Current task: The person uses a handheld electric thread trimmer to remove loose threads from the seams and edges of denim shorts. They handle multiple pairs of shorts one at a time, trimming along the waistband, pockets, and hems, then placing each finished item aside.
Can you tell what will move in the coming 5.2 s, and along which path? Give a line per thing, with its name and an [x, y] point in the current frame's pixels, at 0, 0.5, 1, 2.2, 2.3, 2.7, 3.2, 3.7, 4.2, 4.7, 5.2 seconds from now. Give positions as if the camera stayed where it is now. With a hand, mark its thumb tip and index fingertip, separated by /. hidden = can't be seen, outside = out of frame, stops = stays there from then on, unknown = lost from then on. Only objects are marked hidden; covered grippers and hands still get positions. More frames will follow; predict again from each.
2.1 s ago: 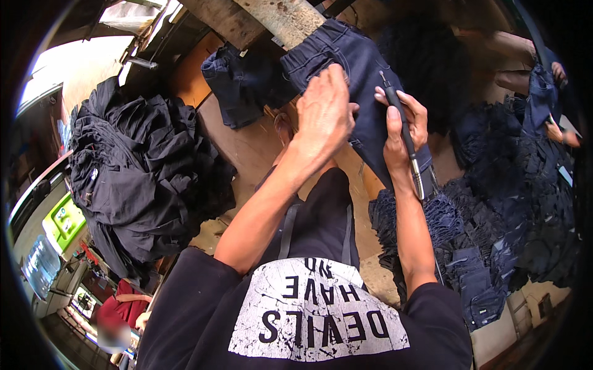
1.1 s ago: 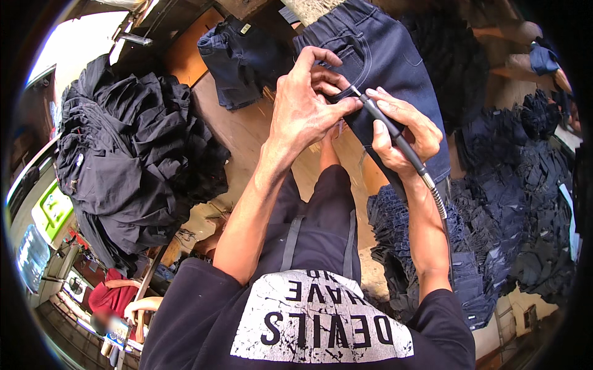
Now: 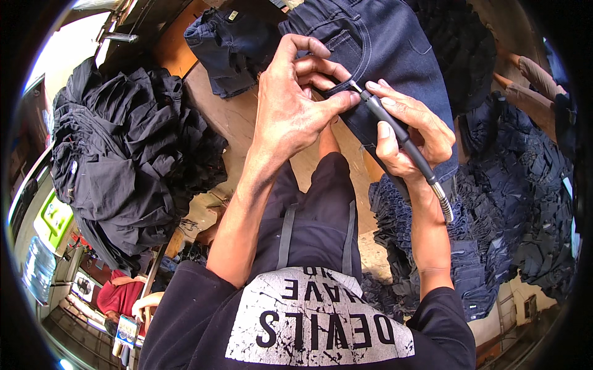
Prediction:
dark blue denim shorts: [394, 67] [394, 65] [394, 66] [387, 65] [387, 64] [384, 61] [382, 69] [390, 88] [355, 33] [339, 44] [356, 79]
black corded electric thread trimmer: [400, 135] [401, 134] [407, 131] [413, 126] [413, 124] [414, 119] [433, 112] [426, 175] [418, 139] [446, 179] [414, 194]
left hand: [353, 98]/[324, 57] [355, 98]/[321, 56] [357, 99]/[321, 58] [355, 102]/[328, 60] [356, 102]/[330, 60] [357, 103]/[331, 63] [355, 99]/[329, 52] [354, 42]/outside [327, 13]/outside [353, 136]/[349, 120] [358, 134]/[350, 127]
right hand: [383, 118]/[385, 99] [384, 119]/[385, 98] [389, 112]/[392, 94] [393, 104]/[403, 87] [393, 102]/[404, 87] [393, 97]/[405, 82] [431, 93]/[437, 68] [414, 159]/[433, 153] [403, 108]/[426, 102] [441, 146]/[441, 132] [406, 175]/[408, 164]

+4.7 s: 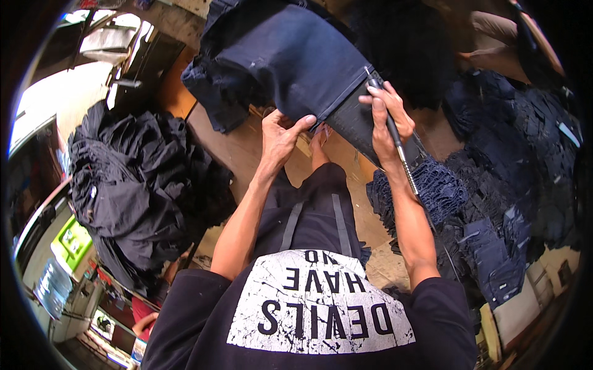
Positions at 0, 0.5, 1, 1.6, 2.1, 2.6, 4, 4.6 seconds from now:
dark blue denim shorts: [283, 55] [302, 77] [303, 74] [303, 74] [305, 77] stops
black corded electric thread trimmer: [391, 125] [371, 149] [371, 146] [376, 142] [372, 148] [375, 144] [384, 138] [376, 148]
left hand: [311, 120]/[307, 110] [315, 118]/[309, 115] [315, 117]/[308, 114] [313, 114]/[307, 113] [307, 117]/[310, 103] [305, 117]/[309, 100] [325, 110]/[307, 93] [325, 110]/[313, 96]
right hand: [373, 97]/[371, 88] [359, 136]/[355, 125] [358, 134]/[355, 121] [365, 128]/[362, 115] [359, 137]/[354, 125] [364, 133]/[359, 121] [376, 130]/[373, 113] [365, 137]/[361, 123]

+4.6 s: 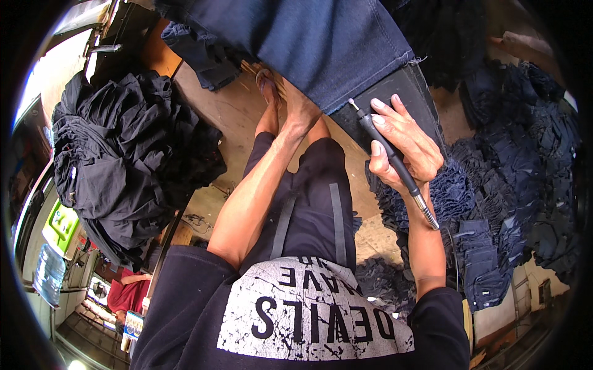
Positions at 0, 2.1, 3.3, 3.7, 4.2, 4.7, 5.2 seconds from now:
dark blue denim shorts: [301, 39] [306, 44] [292, 22] [300, 3] [354, 47] [429, 186] [232, 115]
black corded electric thread trimmer: [391, 154] [407, 146] [426, 138] [442, 121] [438, 150] [431, 248] [393, 236]
left hand: [327, 80]/[313, 61] [339, 80]/[309, 51] [315, 74]/[304, 53] outside outside [411, 207]/[409, 186] [264, 158]/[269, 149]
right hand: [378, 135]/[375, 116] [399, 131]/[400, 107] [428, 138]/[433, 107] [417, 78]/[444, 71] [446, 126]/[451, 120] [447, 226]/[455, 227] [395, 210]/[406, 208]

